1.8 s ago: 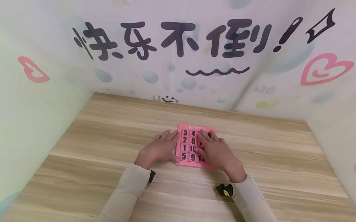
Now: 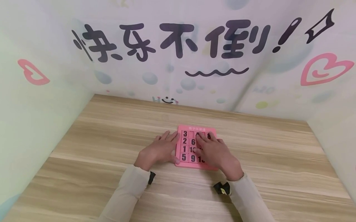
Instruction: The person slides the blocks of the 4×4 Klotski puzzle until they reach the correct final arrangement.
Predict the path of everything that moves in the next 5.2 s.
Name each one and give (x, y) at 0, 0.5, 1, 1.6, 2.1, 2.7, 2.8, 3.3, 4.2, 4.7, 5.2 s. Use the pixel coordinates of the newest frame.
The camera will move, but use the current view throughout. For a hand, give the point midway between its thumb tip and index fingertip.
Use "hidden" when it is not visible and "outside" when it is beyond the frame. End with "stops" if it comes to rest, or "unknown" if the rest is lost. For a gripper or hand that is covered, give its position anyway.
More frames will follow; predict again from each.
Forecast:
right hand: (194, 142) (196, 142) (197, 142) (194, 142) (195, 143) (184, 142) (182, 142) unknown

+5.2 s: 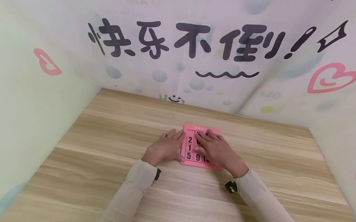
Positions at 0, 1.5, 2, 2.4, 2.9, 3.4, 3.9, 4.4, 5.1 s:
pink number 2 tile: (190, 140) (191, 137) (191, 135) stops

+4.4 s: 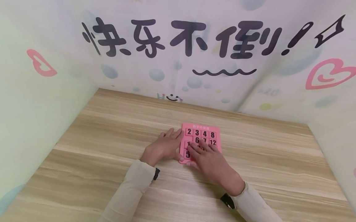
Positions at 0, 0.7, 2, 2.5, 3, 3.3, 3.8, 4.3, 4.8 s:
right hand: (186, 155) (187, 150) (188, 162) unknown

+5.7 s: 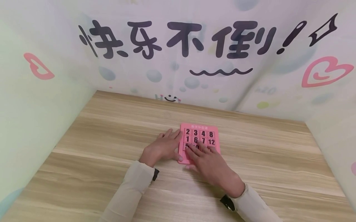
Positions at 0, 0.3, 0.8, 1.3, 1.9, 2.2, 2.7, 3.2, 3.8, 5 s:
pink number 9 tile: hidden hidden (195, 156) (194, 155) (192, 155) (189, 155) stops
right hand: (185, 158) (190, 161) (195, 166) (194, 167) (191, 166) (188, 166) (187, 166) (195, 165) (203, 166) (199, 166)

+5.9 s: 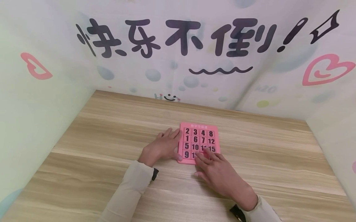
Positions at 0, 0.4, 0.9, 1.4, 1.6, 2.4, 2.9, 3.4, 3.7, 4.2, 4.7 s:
pink number 14 tile: hidden hidden (212, 158) (212, 157) (212, 157) (207, 157) (206, 157) stops
right hand: (194, 165) (197, 164) (210, 163) (212, 164) (212, 164) (207, 165) (205, 166) (204, 167) (210, 156) (208, 156) (207, 158)

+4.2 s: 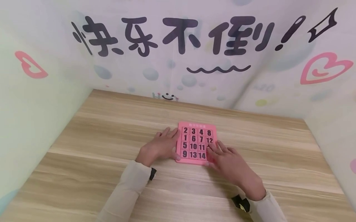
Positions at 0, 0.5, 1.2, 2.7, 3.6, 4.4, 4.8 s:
pink number 15 tile: (210, 148) (210, 148) (210, 153) (210, 157) stops
pink number 12 tile: (210, 141) (210, 141) (210, 141) (210, 141) (210, 144) (210, 148) (210, 148)
right hand: (206, 155) (206, 157) (206, 161) (207, 146) (207, 150) (207, 154) (207, 150)

